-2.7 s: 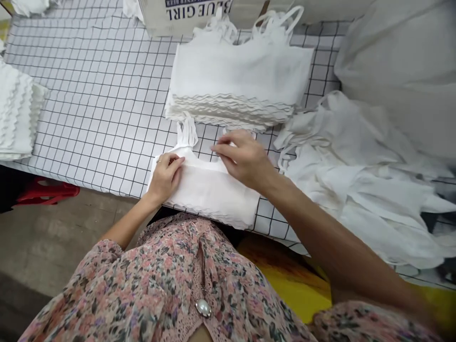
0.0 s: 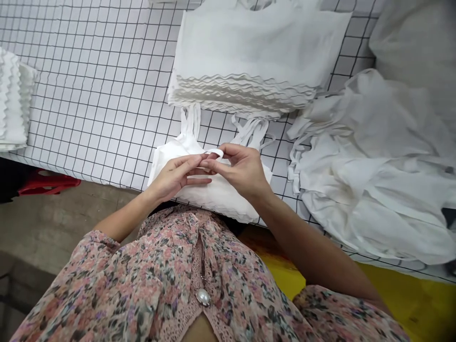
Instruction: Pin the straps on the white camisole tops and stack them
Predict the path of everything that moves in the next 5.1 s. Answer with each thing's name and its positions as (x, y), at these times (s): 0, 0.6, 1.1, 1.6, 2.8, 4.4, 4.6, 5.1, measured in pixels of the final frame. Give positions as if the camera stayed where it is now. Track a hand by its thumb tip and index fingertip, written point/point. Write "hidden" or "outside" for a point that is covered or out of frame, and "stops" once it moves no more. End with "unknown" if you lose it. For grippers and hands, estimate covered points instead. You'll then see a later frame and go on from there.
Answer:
white camisole top: (210, 185) (208, 185) (208, 183) (208, 182) (211, 185) (214, 184) (213, 180) (207, 177)
left hand: (204, 158)/(213, 158) (199, 163)/(200, 161) (207, 162)/(203, 163) (195, 159)/(190, 157) (194, 166)/(190, 169) (193, 167)/(189, 169) (192, 167)/(187, 169) (185, 177)/(190, 158)
right hand: (195, 162)/(207, 165) (204, 144)/(214, 153) (210, 148)/(211, 131) (204, 150)/(206, 155) (189, 167)/(193, 167) unknown

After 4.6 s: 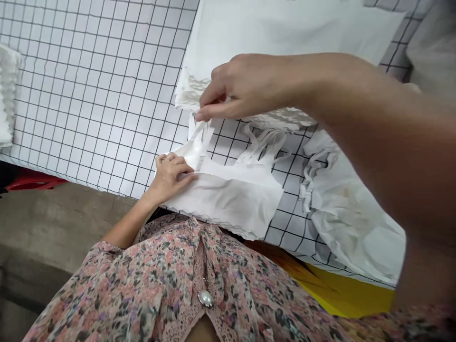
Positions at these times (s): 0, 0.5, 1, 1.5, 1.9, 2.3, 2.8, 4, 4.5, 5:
white camisole top: (219, 193) (214, 190) (226, 191) (224, 188) (233, 190) (227, 190) (270, 219) (234, 192) (231, 194) (220, 190)
left hand: (197, 177)/(191, 178) (190, 188)/(197, 169) (212, 168)/(215, 160) (281, 140)/(254, 137) (357, 50)/(349, 60) outside (437, 170)/(388, 164) (288, 174)/(269, 174) (274, 172)/(266, 180) (245, 183)/(239, 174)
right hand: (189, 113)/(215, 109) (203, 179)/(194, 155) (261, 192)/(260, 174) (209, 209)/(214, 180) (207, 209)/(212, 180) (205, 208)/(209, 180) (350, 165)/(338, 137) (278, 169)/(268, 170) (279, 172)/(277, 174) (275, 175)/(275, 181)

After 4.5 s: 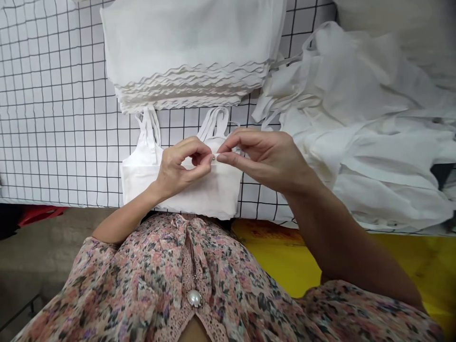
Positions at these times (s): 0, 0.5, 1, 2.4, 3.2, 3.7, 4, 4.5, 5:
left hand: (211, 155)/(208, 165) (207, 169)/(200, 162) (204, 169)/(200, 169) (203, 169)/(200, 171) (203, 171)/(200, 173) (200, 173)/(196, 174) (201, 169)/(194, 169) (187, 197)/(179, 167) (170, 189)/(150, 161)
right hand: (215, 155)/(219, 156) (219, 157)/(222, 162) (212, 161)/(210, 168) (207, 162)/(203, 167) (200, 166)/(201, 169) (209, 103)/(220, 104) (206, 105)/(215, 105) (183, 199)/(195, 165) (200, 199)/(225, 171)

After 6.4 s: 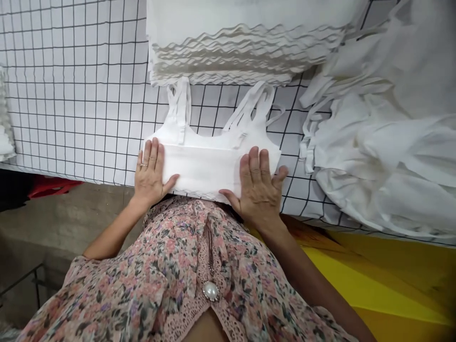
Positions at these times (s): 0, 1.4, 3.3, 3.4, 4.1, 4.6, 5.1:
white camisole top: hidden hidden hidden hidden outside (266, 13) (264, 23)
right hand: (218, 188)/(244, 155) (202, 197)/(198, 165) unknown

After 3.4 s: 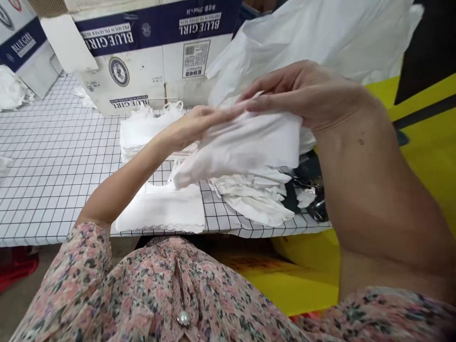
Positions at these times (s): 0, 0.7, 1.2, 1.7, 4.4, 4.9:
white camisole top: (244, 144) (204, 134) (176, 142) (177, 145) (192, 89) (179, 127)
right hand: (241, 110)/(237, 110) (213, 101)/(220, 109) (186, 148)/(187, 143) (174, 141)/(171, 144) unknown

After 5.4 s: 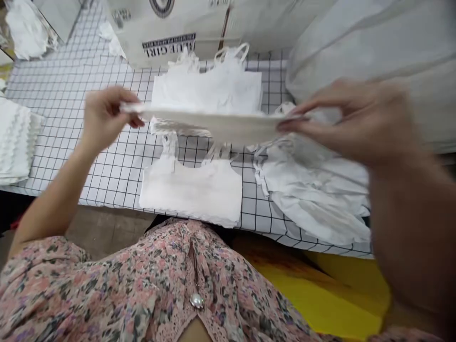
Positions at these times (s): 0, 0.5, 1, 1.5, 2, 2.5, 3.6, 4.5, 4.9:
white camisole top: (210, 125) (198, 185) (196, 194) (196, 194) (198, 198) (196, 196) (204, 202) stops
left hand: (141, 107)/(141, 103) (145, 195)/(153, 195) (160, 205)/(169, 194) (178, 192)/(171, 168) unknown

